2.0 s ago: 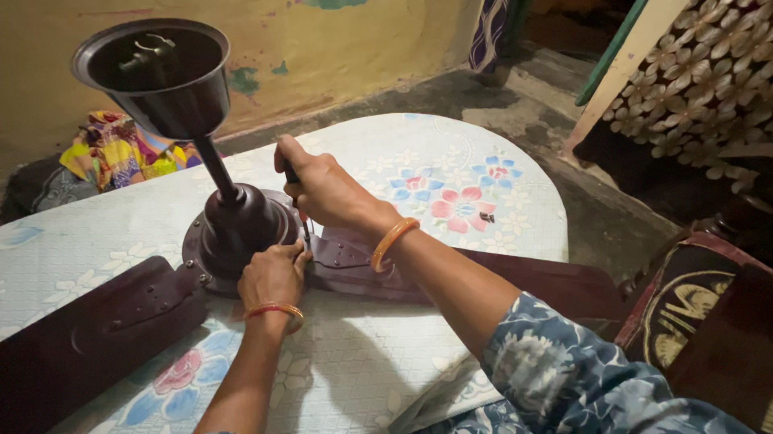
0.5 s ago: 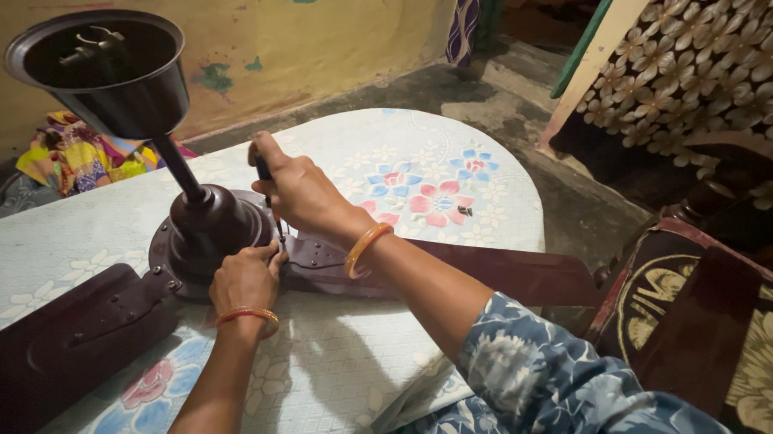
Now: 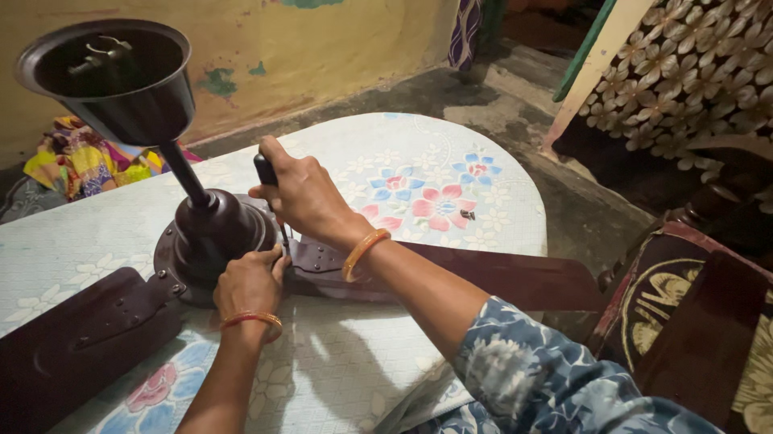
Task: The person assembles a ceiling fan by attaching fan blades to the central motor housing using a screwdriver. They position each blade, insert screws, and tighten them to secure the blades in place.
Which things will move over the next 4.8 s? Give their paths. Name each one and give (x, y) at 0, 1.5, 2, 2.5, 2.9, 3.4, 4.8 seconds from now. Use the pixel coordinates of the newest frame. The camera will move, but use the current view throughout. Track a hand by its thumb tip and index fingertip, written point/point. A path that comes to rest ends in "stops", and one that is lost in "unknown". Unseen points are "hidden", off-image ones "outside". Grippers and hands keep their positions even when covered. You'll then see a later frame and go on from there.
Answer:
right hand: (256, 187)/(268, 156) (273, 193)/(272, 157) (259, 194)/(250, 160) (260, 197)/(261, 161) (258, 195)/(264, 160) (270, 187)/(275, 147) (279, 179)/(280, 162)

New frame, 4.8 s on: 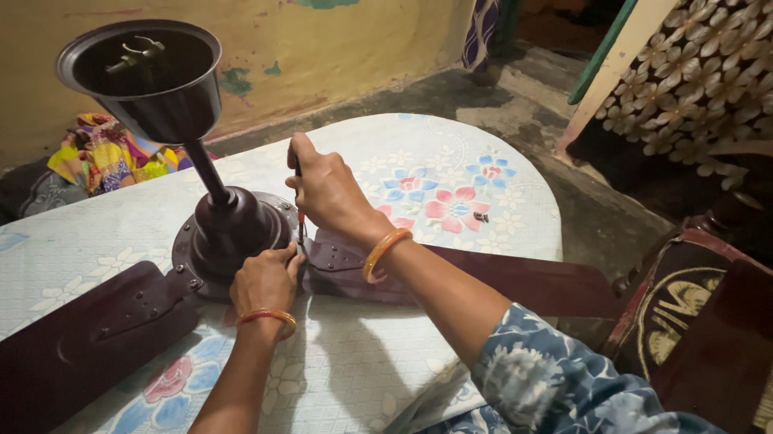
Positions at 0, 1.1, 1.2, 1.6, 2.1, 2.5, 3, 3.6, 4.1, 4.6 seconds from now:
dark brown ceiling fan: (234, 231) (233, 232) (233, 233) (235, 232) (235, 224) (242, 226) (247, 230) (251, 224) (248, 228) (245, 227)
black-handled screwdriver: (300, 197) (293, 195) (295, 195) (281, 184) (294, 178) (296, 178) (300, 184) (296, 183) (288, 184) (285, 188)
left hand: (301, 253)/(295, 248) (300, 254)/(293, 245) (301, 256)/(294, 246) (303, 260)/(289, 242) (301, 249)/(290, 239) (305, 251)/(293, 244) (278, 233)/(214, 232) (295, 243)/(198, 210) (295, 248)/(195, 210) (296, 253)/(192, 222)
right hand: (296, 178)/(298, 161) (292, 181)/(295, 155) (294, 181)/(296, 155) (282, 186)/(281, 155) (291, 189)/(298, 155) (294, 192)/(304, 155) (297, 197)/(307, 164) (297, 194)/(302, 163) (286, 198)/(293, 167) (281, 197)/(287, 157)

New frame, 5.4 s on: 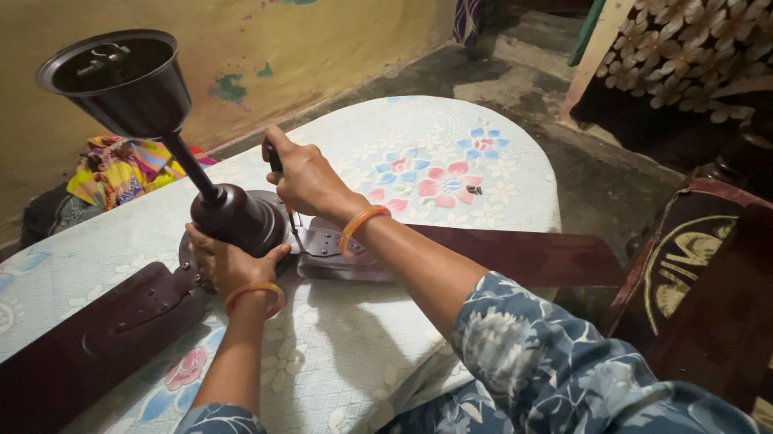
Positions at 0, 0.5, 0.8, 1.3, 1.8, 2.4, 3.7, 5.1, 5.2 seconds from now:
left hand: (289, 247)/(183, 225) (290, 247)/(183, 226) (289, 249)/(185, 227) (290, 249)/(183, 226) (290, 250)/(183, 227) (291, 247)/(184, 223) (291, 248)/(186, 225) (285, 246)/(191, 198) (287, 244)/(192, 199)
right hand: (272, 173)/(270, 150) (267, 182)/(272, 155) (262, 183)/(263, 153) (268, 175)/(272, 147) (270, 175)/(265, 146) (268, 173)/(273, 140) (267, 198)/(279, 164) (282, 181)/(273, 160) (278, 181)/(273, 162)

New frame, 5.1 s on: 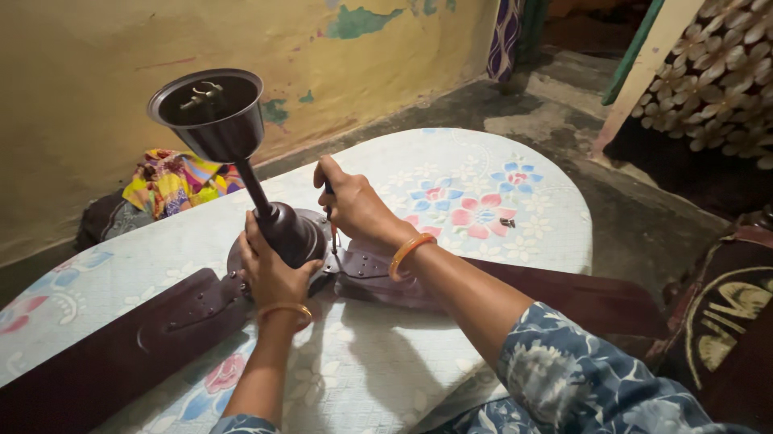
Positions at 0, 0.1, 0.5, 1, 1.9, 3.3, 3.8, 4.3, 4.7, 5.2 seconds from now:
dark brown ceiling fan: (284, 239) (283, 240) (285, 240) (286, 241) (287, 242) (266, 249) (263, 258) (268, 254) (277, 256) (287, 249)
black-handled screwdriver: (331, 207) (330, 210) (328, 211) (332, 210) (329, 216) (347, 294) (336, 326) (345, 356) stops
left hand: (324, 263)/(246, 212) (326, 260)/(246, 212) (329, 264)/(247, 213) (329, 266)/(246, 214) (327, 269)/(248, 218) (292, 264)/(250, 253) (300, 280)/(253, 261) (308, 282)/(256, 258) (313, 294)/(257, 263) (321, 296)/(278, 267)
right hand: (330, 201)/(324, 181) (326, 201)/(323, 183) (325, 199)/(321, 181) (322, 195)/(330, 179) (323, 198)/(324, 179) (351, 271)/(363, 269) (338, 331)/(340, 316) (363, 322)/(362, 294) (386, 337)/(372, 262) (405, 300)/(364, 244)

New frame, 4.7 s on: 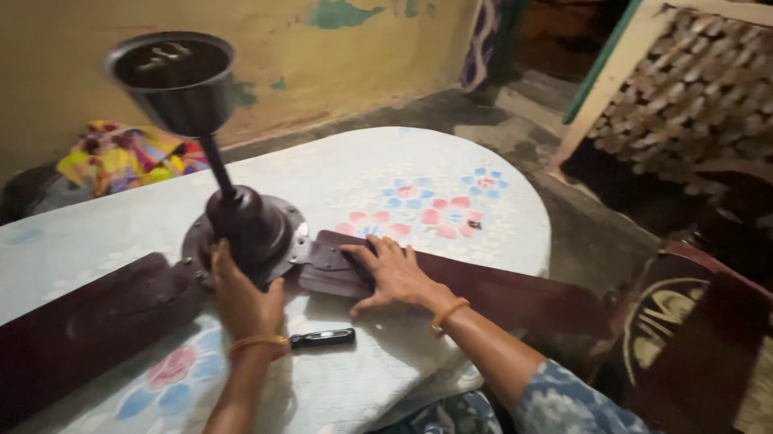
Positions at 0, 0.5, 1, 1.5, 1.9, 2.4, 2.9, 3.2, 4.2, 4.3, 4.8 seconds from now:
dark brown ceiling fan: (248, 233) (243, 235) (244, 231) (236, 241) (239, 244) (241, 245) (240, 241) (231, 238) stops
left hand: (280, 276)/(221, 240) (288, 278)/(243, 246) (302, 281)/(267, 248) (309, 296)/(280, 260) (287, 268)/(276, 260) (292, 272)/(286, 267) (322, 295)/(290, 259) (362, 253)/(331, 220) (452, 235)/(446, 214) (454, 238)/(449, 217) (452, 238)/(452, 217)
right hand: (355, 322)/(344, 246) (376, 286)/(336, 227) (392, 249)/(328, 207) (379, 240)/(314, 199) (376, 235)/(314, 198) (368, 244)/(300, 205) (353, 253)/(324, 214) (373, 246)/(364, 219) (469, 230)/(467, 217) (474, 231)/(470, 220) (468, 232)/(467, 219)

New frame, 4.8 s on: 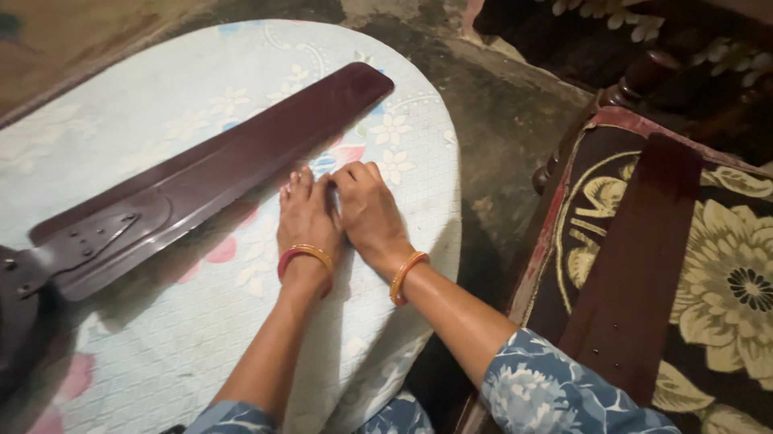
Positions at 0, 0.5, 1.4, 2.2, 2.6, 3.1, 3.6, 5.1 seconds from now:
small dark screw: hidden (332, 181) (115, 256) (83, 262) (126, 239) (127, 236) (113, 253) (41, 262)
left hand: (330, 203)/(325, 173) (341, 221)/(327, 184) (71, 317)/(63, 282) (90, 305)/(96, 270) (77, 312)/(62, 275) (78, 311)/(76, 269) (82, 316)/(58, 263) (85, 312)/(54, 272)
right hand: (341, 197)/(334, 180) (346, 192)/(335, 185) (118, 261)/(119, 250) (90, 267)/(94, 255) (130, 244)/(132, 234) (129, 240)/(133, 229) (110, 256)/(111, 247) (46, 266)/(47, 255)

